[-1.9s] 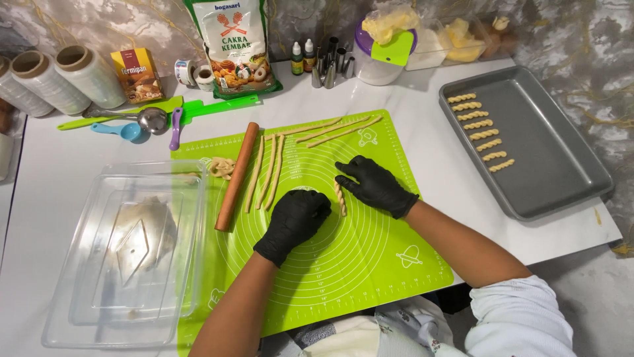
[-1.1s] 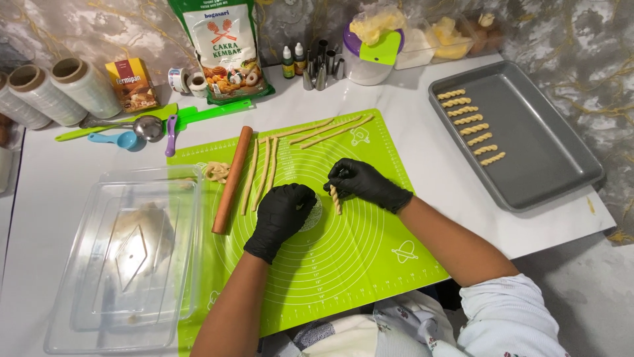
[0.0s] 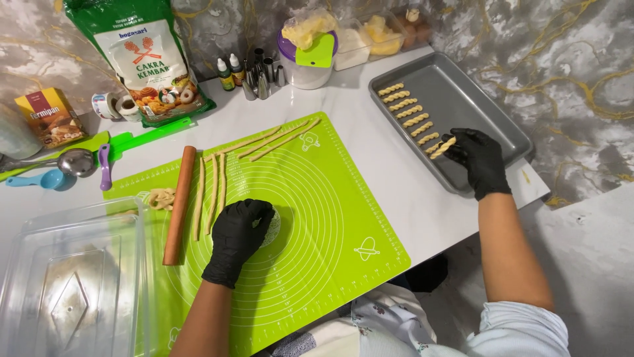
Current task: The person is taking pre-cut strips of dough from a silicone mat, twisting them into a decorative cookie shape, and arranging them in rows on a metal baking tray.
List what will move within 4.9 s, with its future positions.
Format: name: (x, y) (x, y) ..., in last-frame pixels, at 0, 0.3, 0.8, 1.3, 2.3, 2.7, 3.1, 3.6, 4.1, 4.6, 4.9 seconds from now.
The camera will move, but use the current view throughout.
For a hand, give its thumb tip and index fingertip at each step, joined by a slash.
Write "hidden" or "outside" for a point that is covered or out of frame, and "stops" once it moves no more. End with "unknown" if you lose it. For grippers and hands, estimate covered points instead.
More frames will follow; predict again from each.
dough strip: (223, 188) (223, 188) (223, 188) (223, 188) (223, 188) (223, 188) (223, 188) (222, 177) (267, 177) (301, 217) (302, 220)
left hand: (268, 213)/(269, 211) (269, 212)/(270, 210) (268, 215)/(269, 210) (268, 213)/(267, 210) (149, 188)/(147, 184) (150, 174)/(151, 167) (228, 214)/(212, 207) (209, 183)/(193, 172) (257, 159)/(251, 143) (267, 236)/(268, 233) (271, 238)/(268, 214)
right hand: (453, 133)/(454, 129) (448, 140)/(448, 136) (444, 145)/(449, 139) (459, 131)/(455, 125) (331, 179)/(328, 166) (331, 175)/(326, 164) (334, 175)/(329, 164) (334, 176)/(328, 166) (300, 227)/(295, 172) (331, 206)/(322, 198) (342, 213)/(330, 193)

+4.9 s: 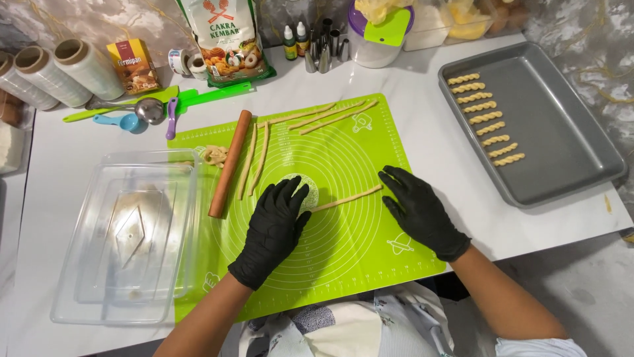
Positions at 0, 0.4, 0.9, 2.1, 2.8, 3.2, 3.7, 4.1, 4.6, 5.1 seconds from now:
dough strip: (342, 201) (341, 201) (340, 200) (334, 199) (332, 204) (324, 190) (326, 204) (318, 202) (317, 186) (317, 192)
left hand: (309, 212)/(310, 189) (334, 239)/(319, 201) (342, 265)/(323, 223) (342, 280)/(325, 226) (350, 292)/(338, 243) (326, 283)/(313, 239) (347, 301)/(342, 253) (321, 298)/(334, 267) (302, 150)/(309, 120) (307, 173)/(319, 152)
right hand: (384, 202)/(375, 180) (360, 220)/(358, 186) (351, 202)/(347, 164) (342, 193)/(330, 160) (332, 178)/(319, 152) (348, 169)/(335, 144) (326, 173)/(311, 150) (320, 176)/(306, 150) (289, 278)/(262, 252) (321, 275)/(297, 243)

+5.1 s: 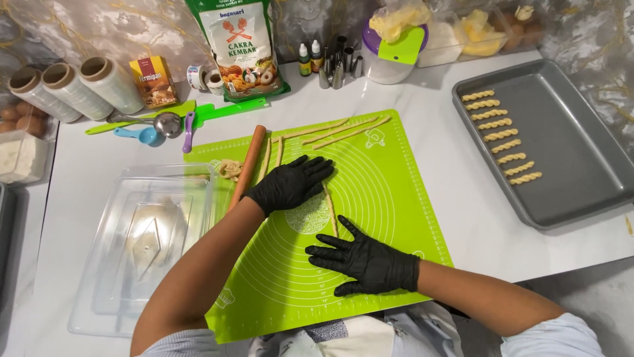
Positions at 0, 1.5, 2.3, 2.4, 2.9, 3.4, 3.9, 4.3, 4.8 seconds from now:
dough strip: (331, 208) (335, 209) (335, 207) (334, 207) (336, 206) (343, 196) (353, 177) (356, 177) (360, 180)
left hand: (321, 189)/(333, 168) (299, 182)/(302, 175) (287, 187)/(301, 177) (286, 190)/(300, 178) (285, 180)/(293, 170) (285, 168)/(289, 163) (309, 163)/(322, 151) (334, 162)/(345, 145) (356, 168)/(367, 146)
right hand: (335, 294)/(311, 260) (359, 252)/(367, 246) (366, 249)/(369, 237) (367, 243)/(372, 235) (373, 239)/(374, 228) (387, 218)/(387, 209) (391, 170)/(389, 164) (379, 162)/(376, 157) (364, 161)/(366, 140)

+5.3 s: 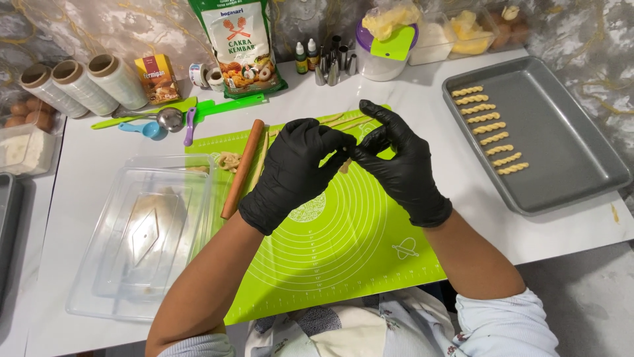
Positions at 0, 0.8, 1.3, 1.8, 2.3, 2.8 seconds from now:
dough strip: (346, 165) (332, 153) (331, 155) (334, 155) (340, 155) (348, 167)
left hand: (348, 152)/(353, 141) (316, 143)/(321, 130) (312, 145)/(316, 136) (316, 148)/(320, 140) (320, 156)/(323, 149) (329, 176)/(333, 165)
right hand: (348, 145)/(365, 103) (350, 162)/(347, 152) (344, 160)/(343, 150) (347, 158)/(348, 145) (353, 157)/(353, 146) (356, 161)/(355, 150)

